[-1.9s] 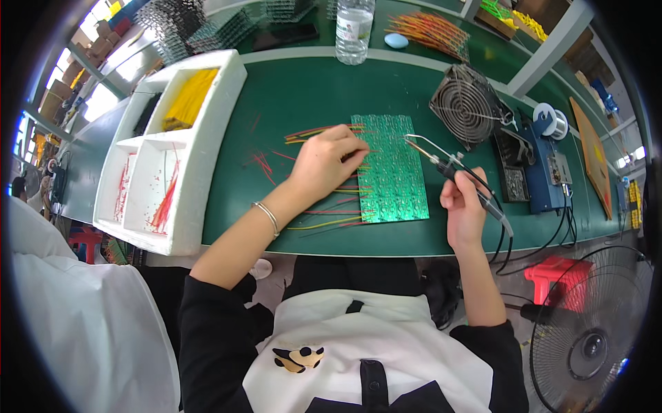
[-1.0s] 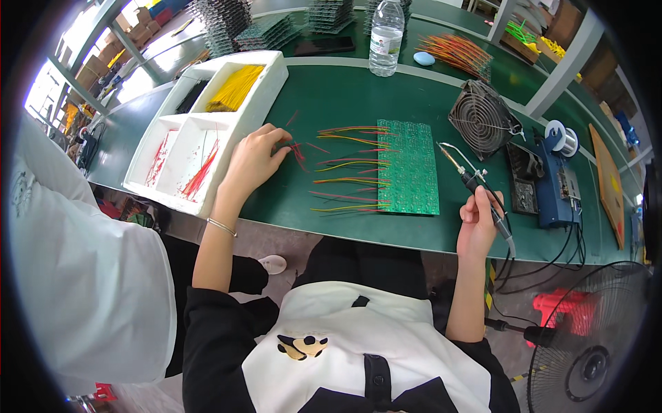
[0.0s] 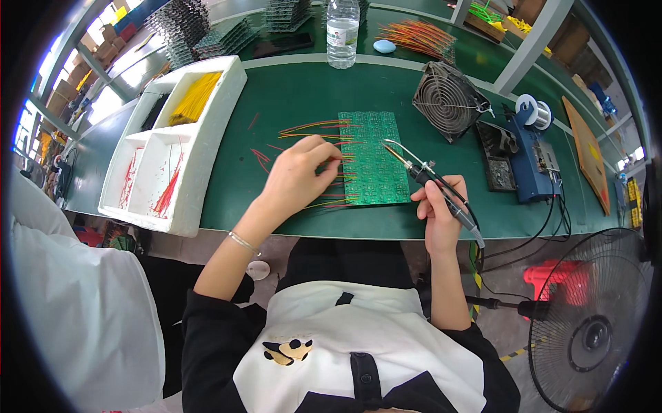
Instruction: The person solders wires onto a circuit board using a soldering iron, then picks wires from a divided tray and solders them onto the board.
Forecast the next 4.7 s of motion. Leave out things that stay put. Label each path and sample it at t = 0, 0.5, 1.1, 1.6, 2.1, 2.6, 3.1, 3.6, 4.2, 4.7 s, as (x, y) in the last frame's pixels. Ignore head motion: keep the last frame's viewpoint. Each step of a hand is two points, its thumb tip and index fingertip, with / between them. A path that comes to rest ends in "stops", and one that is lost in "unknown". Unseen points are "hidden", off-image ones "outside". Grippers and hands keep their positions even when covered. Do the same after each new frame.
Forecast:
soldering iron with solder feed tube: (425, 178) (425, 188) (419, 186) (414, 192) (415, 191) (415, 192) (415, 192) (417, 192) (433, 185) (420, 189)
short red wire: (348, 157) (363, 161) (361, 156) (364, 163) stops
left hand: (335, 164)/(336, 160) (348, 166)/(349, 162) (348, 161)/(347, 159) (350, 167)/(353, 163) (350, 167)/(352, 163) (351, 168)/(352, 164) (351, 168)/(352, 164) (350, 166)/(354, 161) (353, 169)/(355, 164) (263, 158)/(265, 147)
right hand: (431, 182)/(438, 184) (428, 191)/(438, 198) (425, 190)/(434, 197) (421, 194)/(432, 203) (421, 194)/(433, 203) (421, 195)/(432, 203) (421, 194)/(433, 203) (424, 193)/(433, 202) (442, 188)/(447, 199) (428, 190)/(437, 199)

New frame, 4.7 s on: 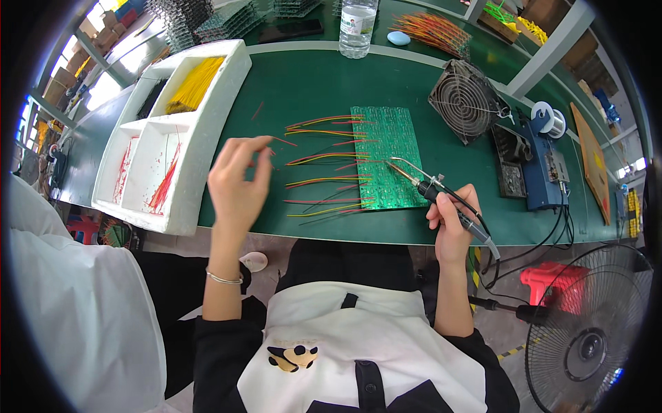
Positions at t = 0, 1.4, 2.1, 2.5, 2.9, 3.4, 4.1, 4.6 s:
soldering iron with solder feed tube: (432, 191) (459, 201) (439, 205) (432, 216) (429, 217) hidden hidden (428, 221)
short red wire: hidden (267, 149) (361, 178) (380, 180) stops
left hand: (266, 153)/(268, 141) (258, 151)/(256, 149) (340, 185)/(346, 178) (361, 185)/(369, 180) (360, 189)/(369, 183) stops
right hand: (441, 193)/(448, 202) (471, 205)/(474, 215) (449, 211)/(456, 219) (442, 221)/(450, 230) (437, 224)/(447, 231) unknown

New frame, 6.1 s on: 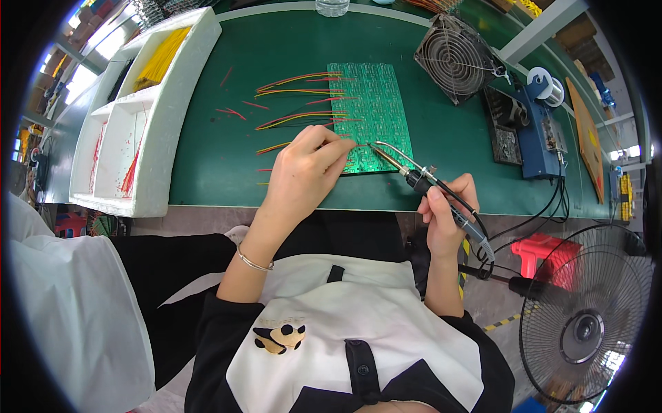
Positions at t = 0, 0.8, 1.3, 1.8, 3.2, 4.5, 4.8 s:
soldering iron with solder feed tube: (421, 183) (422, 185) (428, 184) (458, 163) (447, 161) (421, 186) (419, 186)
green circuit board panel: (369, 116) (369, 116) (369, 116) (368, 109) (371, 101) stops
short red wire: (361, 146) (361, 145) (362, 145) hidden (355, 122) stops
left hand: (344, 153)/(350, 145) (344, 155)/(351, 146) (343, 153)/(350, 145) (354, 165)/(349, 139) (228, 123)/(230, 117) (347, 158)/(352, 150) (346, 158)/(355, 148)
right hand: (432, 187)/(444, 196) (433, 189)/(445, 198) (442, 188)/(451, 196) (469, 170)/(470, 182) (455, 170)/(459, 171) (429, 194)/(441, 199) (427, 194)/(439, 199)

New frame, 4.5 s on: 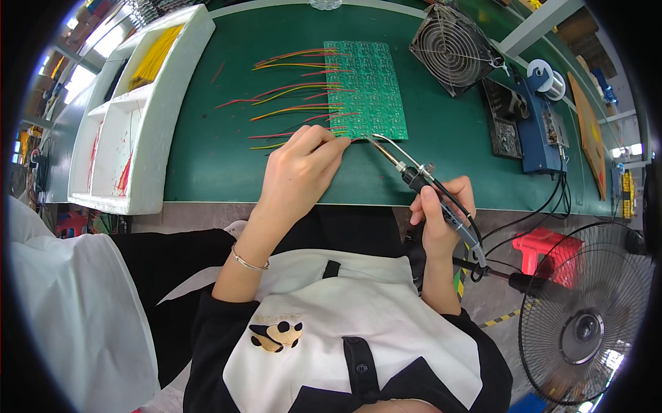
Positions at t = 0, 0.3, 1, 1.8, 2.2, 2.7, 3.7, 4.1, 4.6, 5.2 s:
soldering iron with solder feed tube: (416, 180) (414, 179) (413, 182) (475, 146) (475, 139) (467, 135) (476, 133) (471, 127) (471, 135) (473, 137)
short red wire: (357, 140) (358, 140) (358, 141) (357, 142) (361, 147) (348, 165) stops
left hand: (339, 151)/(345, 143) (339, 151)/(347, 141) (339, 151)/(347, 141) (341, 146)/(341, 139) (340, 150)/(341, 147) (222, 87)/(215, 78) (206, 79)/(207, 75) (94, 97)/(95, 97) (136, 79)/(129, 80) (114, 76)/(116, 76)
right hand: (424, 187)/(437, 193) (422, 188)/(435, 193) (420, 190)/(434, 195) (490, 154)/(488, 165) (489, 143)/(484, 155) (478, 137)/(476, 149) (487, 141)/(482, 143) (483, 135)/(479, 140) (479, 140)/(482, 149) (481, 144)/(480, 140)

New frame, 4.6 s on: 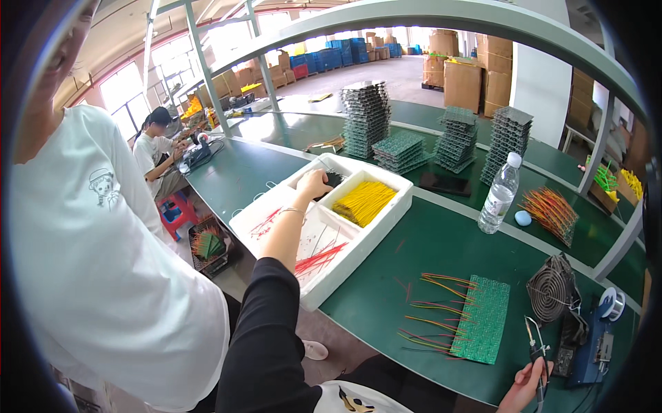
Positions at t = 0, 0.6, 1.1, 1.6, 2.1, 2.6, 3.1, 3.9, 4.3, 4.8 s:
left hand: (330, 188)/(324, 183) (316, 170)/(317, 171) (309, 172)/(309, 171) (315, 176)/(313, 173) (319, 176)/(319, 172) (320, 175)/(319, 172) (323, 182)/(316, 175) (320, 182)/(320, 181) (320, 184)/(320, 183) (316, 179)/(313, 178)

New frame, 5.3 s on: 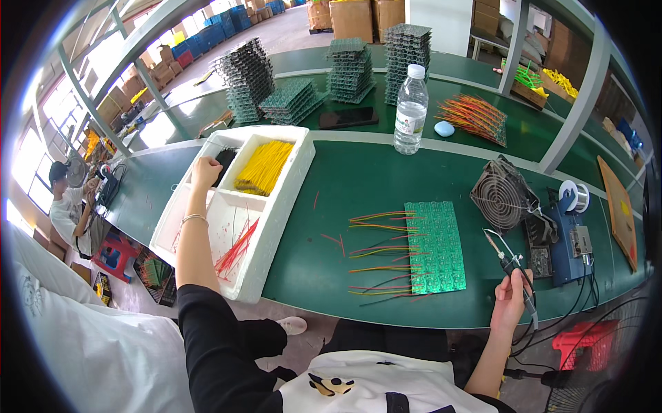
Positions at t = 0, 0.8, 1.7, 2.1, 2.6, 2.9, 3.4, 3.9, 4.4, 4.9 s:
left hand: (220, 167)/(218, 166) (218, 162)/(216, 165) (217, 163)/(215, 164) (223, 161)/(217, 158) (224, 163)/(220, 164) (219, 161)/(218, 162) (221, 160)/(218, 159) (203, 158)/(207, 151) (225, 168)/(220, 165) (230, 165)/(225, 163)

